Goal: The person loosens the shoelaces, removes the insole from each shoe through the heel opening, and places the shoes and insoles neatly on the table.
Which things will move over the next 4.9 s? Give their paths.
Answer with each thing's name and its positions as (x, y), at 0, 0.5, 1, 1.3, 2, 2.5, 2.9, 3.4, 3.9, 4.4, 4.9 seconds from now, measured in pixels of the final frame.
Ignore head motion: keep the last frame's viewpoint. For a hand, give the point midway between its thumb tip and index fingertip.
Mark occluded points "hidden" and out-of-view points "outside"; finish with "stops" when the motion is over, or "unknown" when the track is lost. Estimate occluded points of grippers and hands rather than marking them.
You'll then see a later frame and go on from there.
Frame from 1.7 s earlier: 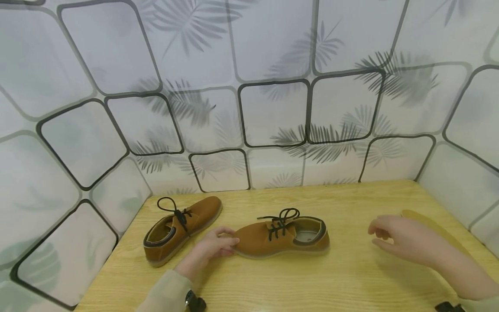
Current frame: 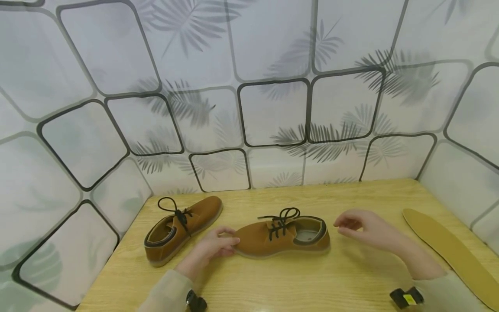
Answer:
brown shoe with black laces: (282, 237) (282, 237) (282, 237) (282, 237) (282, 237) (282, 237) (285, 235) (290, 223) (296, 217) (304, 216) (309, 217)
left hand: (239, 238) (239, 238) (239, 238) (239, 238) (238, 238) (238, 237) (241, 231) (246, 212) (253, 201) (265, 195) (274, 198)
right hand: (336, 228) (328, 229) (324, 228) (324, 228) (324, 230) (324, 231) (328, 226) (335, 222) unknown

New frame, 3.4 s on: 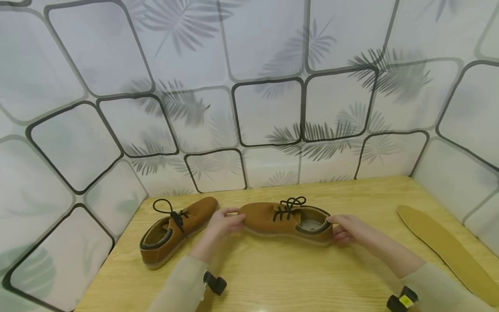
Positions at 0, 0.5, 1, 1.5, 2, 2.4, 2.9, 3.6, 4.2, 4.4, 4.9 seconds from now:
brown shoe with black laces: (286, 222) (292, 216) (300, 215) (305, 215) (303, 212) (302, 209) (309, 209) (318, 209) stops
left hand: (242, 212) (249, 201) (261, 195) (271, 197) (282, 202) (287, 197) (294, 199) (302, 199) stops

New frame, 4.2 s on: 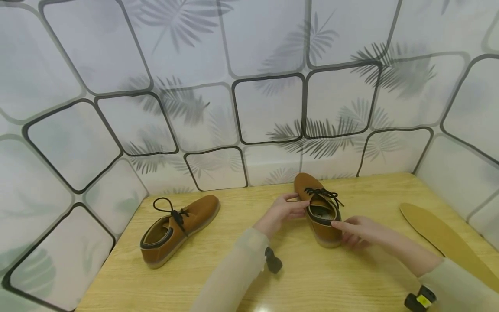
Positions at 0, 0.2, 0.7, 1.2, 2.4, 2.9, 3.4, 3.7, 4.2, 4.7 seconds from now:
left hand: (302, 198) (302, 199) (301, 201) (294, 199) (258, 194) (239, 193) (219, 196) (206, 192) (185, 193) (165, 198)
right hand: (336, 225) (337, 224) (339, 212) (333, 199) (291, 193) (274, 202) (261, 205) (255, 207) (250, 206) (245, 213)

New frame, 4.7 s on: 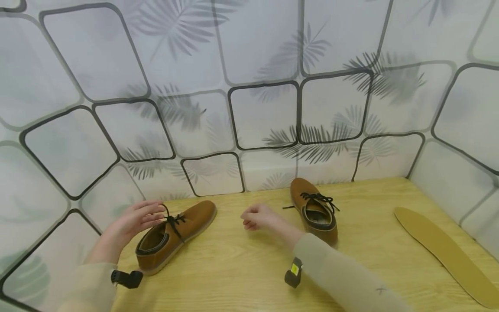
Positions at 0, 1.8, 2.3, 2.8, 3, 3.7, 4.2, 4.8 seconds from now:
brown shoe with black laces: (175, 235) (175, 235) (177, 237) (179, 239) (180, 240) (187, 235) (193, 233) (208, 228)
right hand: (242, 217) (203, 240) (195, 244) (192, 244) (192, 244) (198, 228) (205, 227) (220, 225)

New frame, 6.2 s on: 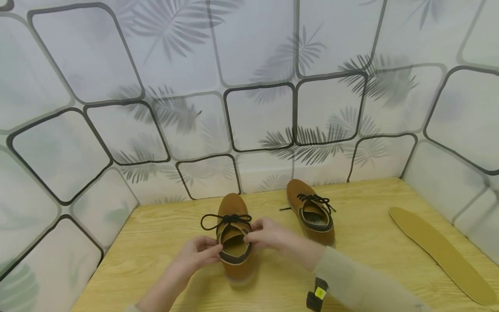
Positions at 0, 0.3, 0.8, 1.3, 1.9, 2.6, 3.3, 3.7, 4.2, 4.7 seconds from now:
brown shoe with black laces: (235, 237) (243, 241) (253, 254) (263, 267) (270, 273) stops
left hand: (222, 246) (231, 255) (242, 266) (253, 286) (264, 299) (251, 294) (230, 269) (223, 259) (222, 251) (223, 249)
right hand: (247, 236) (256, 242) (272, 250) (282, 259) (287, 259) (292, 259) (306, 263) (313, 271) (316, 282) (316, 286)

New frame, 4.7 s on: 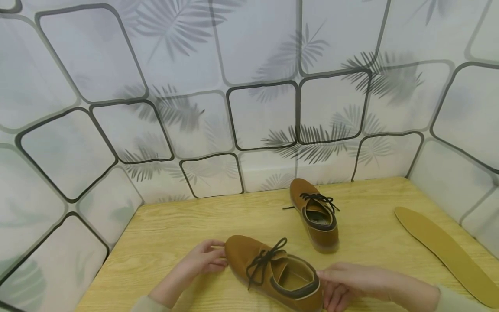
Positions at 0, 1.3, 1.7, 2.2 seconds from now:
left hand: (225, 247) (224, 260) (221, 268) (221, 273)
right hand: (319, 285) (317, 261) (317, 254) (316, 251)

